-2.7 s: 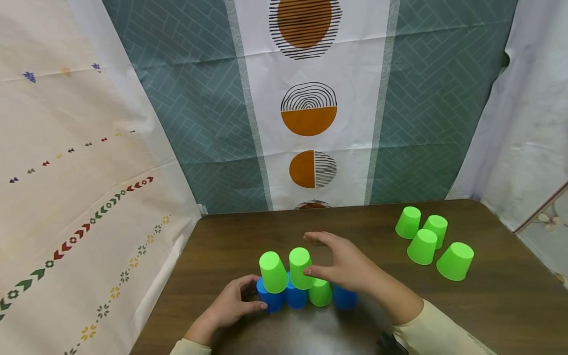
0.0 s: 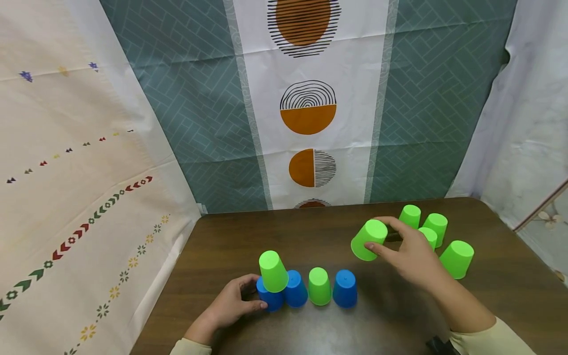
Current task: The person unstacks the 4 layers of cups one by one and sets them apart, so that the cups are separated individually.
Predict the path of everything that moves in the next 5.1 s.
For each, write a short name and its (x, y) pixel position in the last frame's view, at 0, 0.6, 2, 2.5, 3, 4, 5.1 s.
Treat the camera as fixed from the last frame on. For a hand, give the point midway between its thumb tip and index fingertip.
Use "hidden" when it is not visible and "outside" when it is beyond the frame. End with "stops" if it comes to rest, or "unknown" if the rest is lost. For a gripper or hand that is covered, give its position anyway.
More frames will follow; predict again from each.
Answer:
green plastic cup: (369, 240) (407, 256) (426, 274) stops
right hand: (367, 233) (405, 248) (424, 268) (424, 269) (425, 269) (424, 269) (388, 243)

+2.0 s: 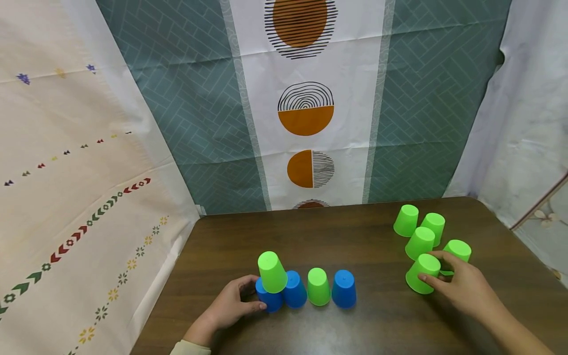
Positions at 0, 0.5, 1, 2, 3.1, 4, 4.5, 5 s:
right hand: (422, 267) (422, 268) (423, 268) (422, 268) (386, 243) (295, 258) (272, 264) (265, 267)

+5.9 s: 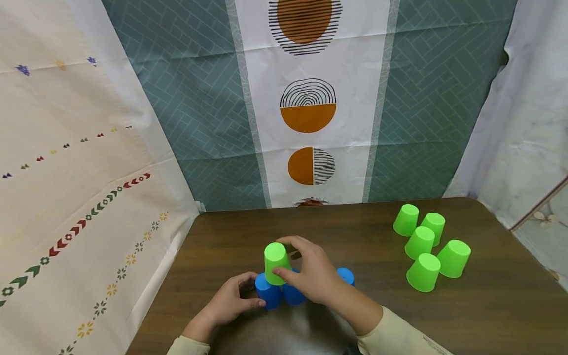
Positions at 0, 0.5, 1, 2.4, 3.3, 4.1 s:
green plastic cup: (277, 263) (298, 255) (327, 247) (458, 257) (469, 274) (465, 283)
right hand: (271, 258) (292, 251) (325, 243) (463, 252) (474, 266) (468, 274)

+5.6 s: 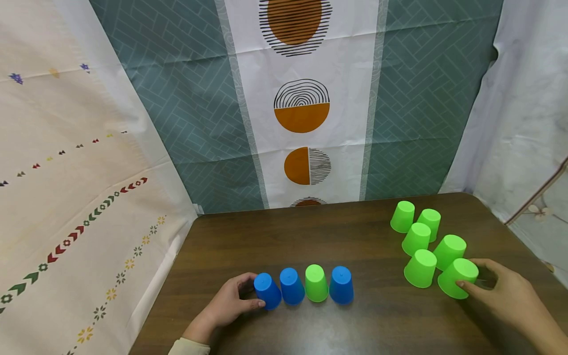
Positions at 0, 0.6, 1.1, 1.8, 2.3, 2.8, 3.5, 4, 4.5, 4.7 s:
blue plastic cup: (341, 284) (341, 284) (341, 284) (341, 284) (340, 284) (341, 283) (366, 282) (404, 294) (441, 301) (452, 304)
right hand: (463, 271) (467, 262) (401, 262) (342, 274) (336, 278) (337, 281) (363, 278) (403, 291) (442, 296) (452, 298)

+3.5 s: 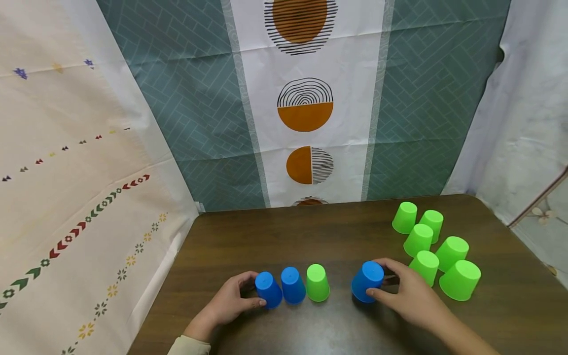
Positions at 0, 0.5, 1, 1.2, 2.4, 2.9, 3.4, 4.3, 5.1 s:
blue plastic cup: (367, 282) (406, 295) (444, 303) (455, 306) (469, 309) stops
right hand: (365, 278) (405, 292) (444, 297) (454, 299) (469, 305) (469, 305) (469, 307) (469, 307) (470, 295)

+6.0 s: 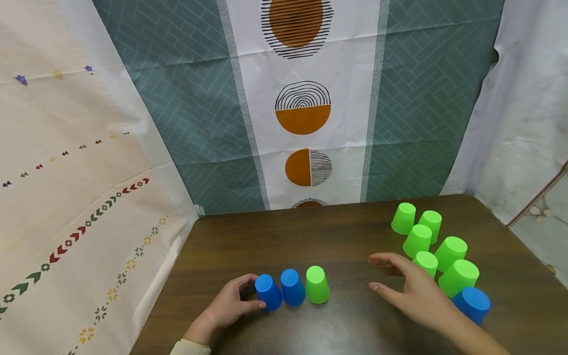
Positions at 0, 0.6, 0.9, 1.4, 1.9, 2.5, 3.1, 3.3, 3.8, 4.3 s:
green plastic cup: (318, 284) (318, 284) (316, 283) (317, 284) (357, 280) (412, 304) (422, 310) stops
right hand: (367, 273) (324, 276) (312, 279) (312, 282) (353, 278) (407, 302) (419, 309) stops

